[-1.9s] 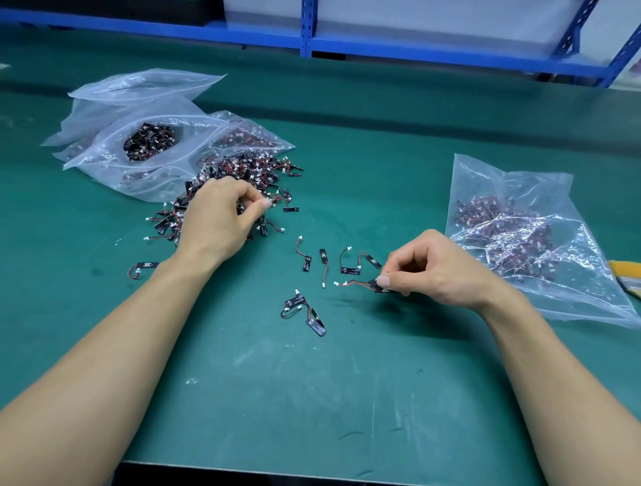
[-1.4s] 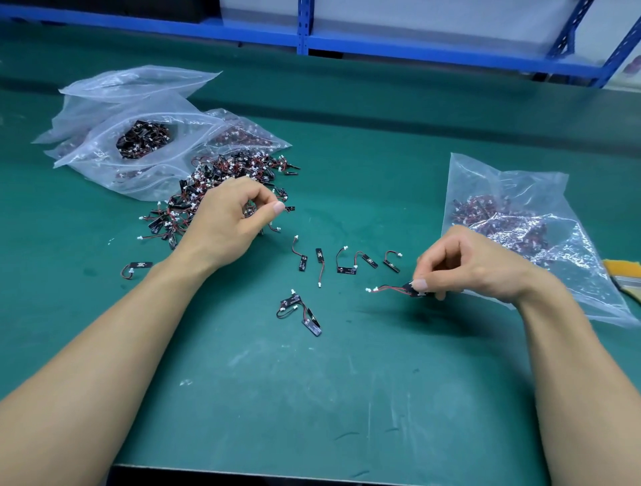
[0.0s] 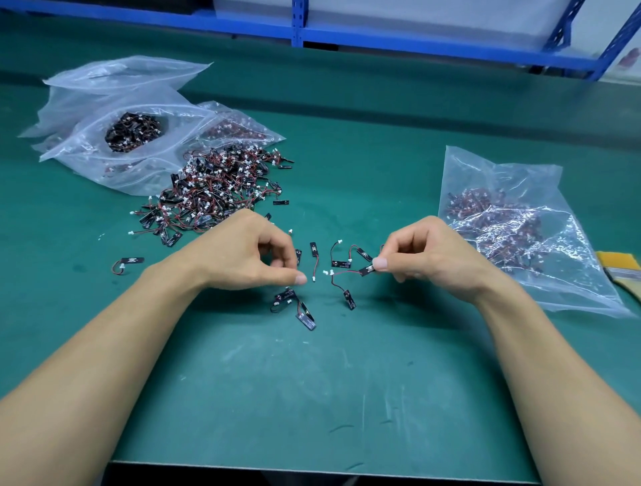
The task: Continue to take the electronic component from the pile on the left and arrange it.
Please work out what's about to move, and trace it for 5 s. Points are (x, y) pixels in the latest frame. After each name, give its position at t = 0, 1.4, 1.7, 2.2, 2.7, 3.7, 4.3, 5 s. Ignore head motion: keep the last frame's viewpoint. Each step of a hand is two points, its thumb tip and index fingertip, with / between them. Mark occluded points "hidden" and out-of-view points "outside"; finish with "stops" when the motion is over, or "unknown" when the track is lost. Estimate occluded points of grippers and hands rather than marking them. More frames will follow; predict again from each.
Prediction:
small black wired component: (367, 271) (379, 301) (373, 315) (367, 306) (372, 300) hidden hidden hidden
small black wired component: (349, 299) (349, 299) (349, 299) (349, 299) (349, 299) hidden (351, 323) (359, 313)
small black wired component: (283, 296) (293, 299) (292, 296) (296, 282) (278, 299) hidden hidden hidden
small black wired component: (303, 309) (303, 309) (303, 309) (303, 309) (303, 309) (324, 301) (330, 291) (337, 306)
left hand: (306, 278)/(291, 276) (313, 290)/(307, 288) (300, 286)/(298, 283) (300, 270)/(298, 268) (289, 290)/(287, 290) (333, 330)/(316, 311) (324, 321)/(323, 301) (337, 310)/(344, 305)
right hand: (374, 266)/(387, 277) (386, 289)/(394, 308) (373, 288)/(397, 299) (367, 306)/(380, 307) (361, 277)/(387, 291) (334, 300)/(330, 300) (334, 300)/(349, 305) (350, 303)/(360, 295)

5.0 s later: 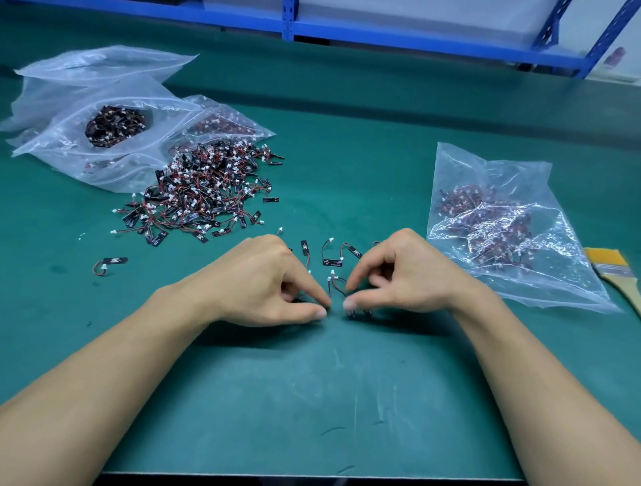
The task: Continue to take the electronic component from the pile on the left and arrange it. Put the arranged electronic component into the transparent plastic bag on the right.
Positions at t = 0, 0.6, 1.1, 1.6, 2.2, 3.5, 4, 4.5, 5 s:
clear plastic bag of components: (499, 226) (499, 226) (499, 226) (499, 226) (499, 226) (499, 226) (504, 213) (485, 219) (493, 217)
handful of wired components: hidden (326, 262) (326, 262) (326, 262) (326, 262) (326, 262) (326, 262) (326, 262) (355, 280)
left hand: (328, 310)/(335, 305) (264, 219)/(277, 212) (261, 216)/(274, 202) (262, 216)/(275, 204) (266, 222)/(283, 209) (267, 223)/(285, 216) (277, 225)/(289, 216) (304, 287)/(313, 222) (390, 311)/(392, 256)
right hand: (341, 302)/(351, 294) (382, 219)/(387, 244) (383, 220)/(386, 243) (382, 221)/(387, 244) (383, 219)/(388, 243) (436, 293)/(422, 250) (407, 239)/(393, 231) (458, 262)/(442, 256) (437, 215)/(424, 211)

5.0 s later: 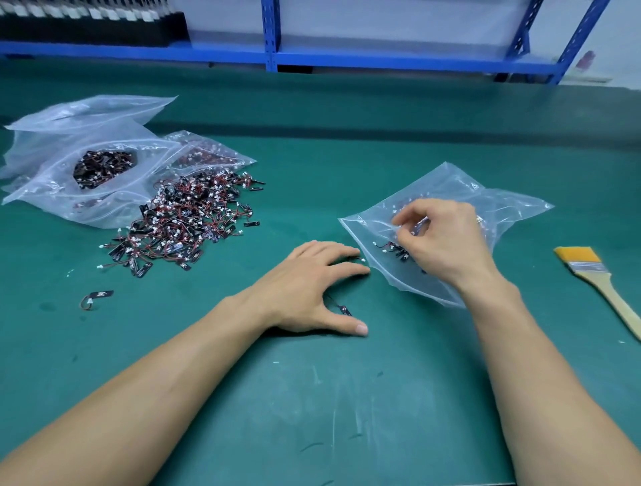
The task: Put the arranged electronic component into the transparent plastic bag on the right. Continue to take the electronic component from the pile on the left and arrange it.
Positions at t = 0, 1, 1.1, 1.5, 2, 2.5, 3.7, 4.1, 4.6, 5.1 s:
clear plastic bag of components: (441, 228) (444, 232) (446, 232) (458, 234) (472, 236) (477, 233) (466, 226) (445, 221) (463, 230) (463, 230)
handful of wired components: (335, 296) (320, 277) (320, 276) (317, 271) (364, 265) (406, 249) hidden hidden hidden hidden
left hand: (365, 324)/(368, 269) (343, 290)/(333, 276) (343, 288)/(327, 274) (332, 278)/(325, 269) (370, 252)/(360, 265) (405, 233)/(413, 231) (419, 285)/(409, 263) (277, 254)/(259, 224) (300, 284)/(300, 243) (292, 260)/(279, 226)
right hand: (407, 227)/(394, 224) (409, 229)/(394, 225) (407, 231)/(393, 225) (401, 236)/(390, 235) (399, 230)/(393, 228) (411, 214)/(401, 212) (385, 215)/(375, 201) (376, 235)/(417, 263) (337, 252)/(342, 242) (358, 244)/(370, 256)

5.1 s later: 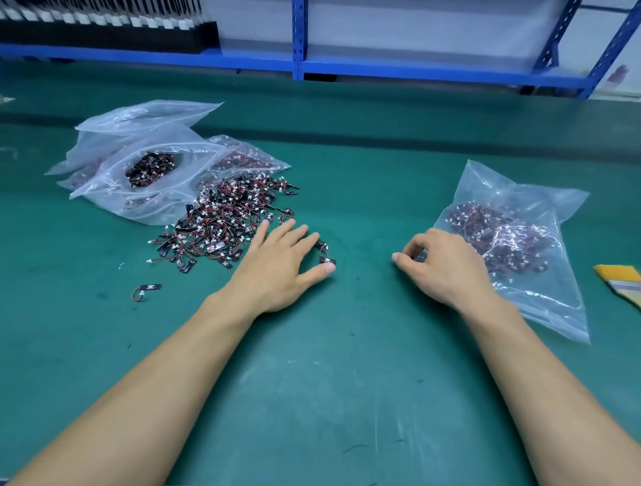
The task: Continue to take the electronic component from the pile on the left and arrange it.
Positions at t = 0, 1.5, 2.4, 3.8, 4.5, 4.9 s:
left hand: (332, 265)/(317, 230) (309, 263)/(294, 272) (280, 251)/(287, 228) (289, 266)/(303, 260) (281, 242)/(288, 220) (288, 241)/(291, 228)
right hand: (395, 252)/(406, 264) (371, 265)/(368, 270) (371, 269)/(365, 264) (373, 269)/(367, 269) stops

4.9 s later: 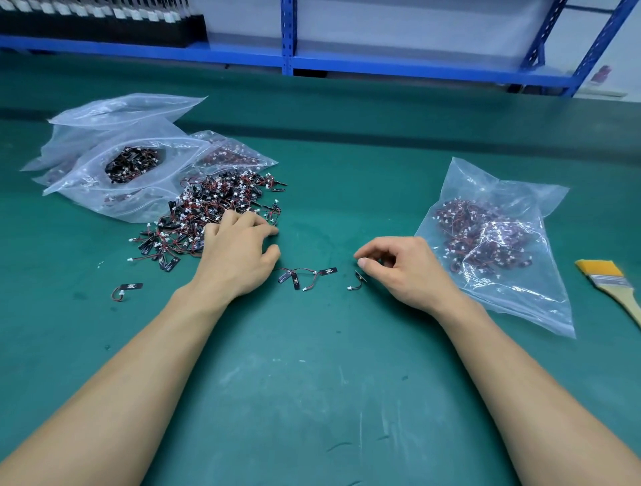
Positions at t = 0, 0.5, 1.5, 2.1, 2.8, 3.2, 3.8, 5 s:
small black wired component: hidden (353, 243) (376, 291) stops
tangled clump of wired components: hidden hidden hidden (267, 213) (268, 219) (265, 224) (277, 280) (289, 297)
left hand: (274, 239)/(277, 225) (316, 270)/(347, 248) (248, 228)/(255, 213) (256, 230)/(261, 221) (265, 220)/(273, 217) (266, 219)/(275, 216) (281, 272)/(289, 267) (294, 289)/(301, 283)
right hand: (362, 262)/(356, 264) (362, 233)/(361, 248) (375, 247)/(392, 272) (381, 245)/(393, 268) (379, 245)/(389, 267) (380, 246)/(391, 268) (380, 247)/(389, 268) (381, 243)/(390, 262)

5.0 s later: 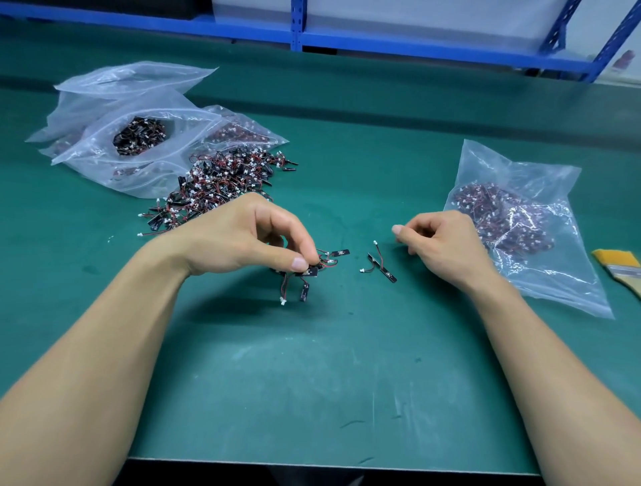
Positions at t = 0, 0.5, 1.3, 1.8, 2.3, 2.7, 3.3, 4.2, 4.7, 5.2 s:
small black wired component: (340, 253) (340, 253) (340, 253) (340, 253) (340, 253) (336, 252) (349, 261) (353, 264) stops
small black wired component: (307, 260) (307, 260) (307, 260) (307, 260) (307, 260) (307, 260) (307, 260) (330, 264) stops
tangled clump of wired components: (303, 276) (343, 282) (348, 315) stops
left hand: (311, 266)/(318, 262) (349, 277)/(358, 273) (352, 296)/(356, 283) (328, 269)/(331, 265) (283, 251)/(286, 242) (296, 253)/(301, 244) (292, 242)/(309, 240) (310, 250)/(337, 255) (288, 237)/(306, 237) (301, 254)/(300, 246)
right hand: (396, 225)/(403, 245) (395, 226)/(403, 246) (394, 226)/(404, 247) (387, 239)/(395, 248) (355, 276)/(357, 275) (348, 260)/(333, 248) (352, 268)/(347, 263) (364, 264)/(349, 256) (389, 254)/(378, 240) (394, 241)/(388, 236)

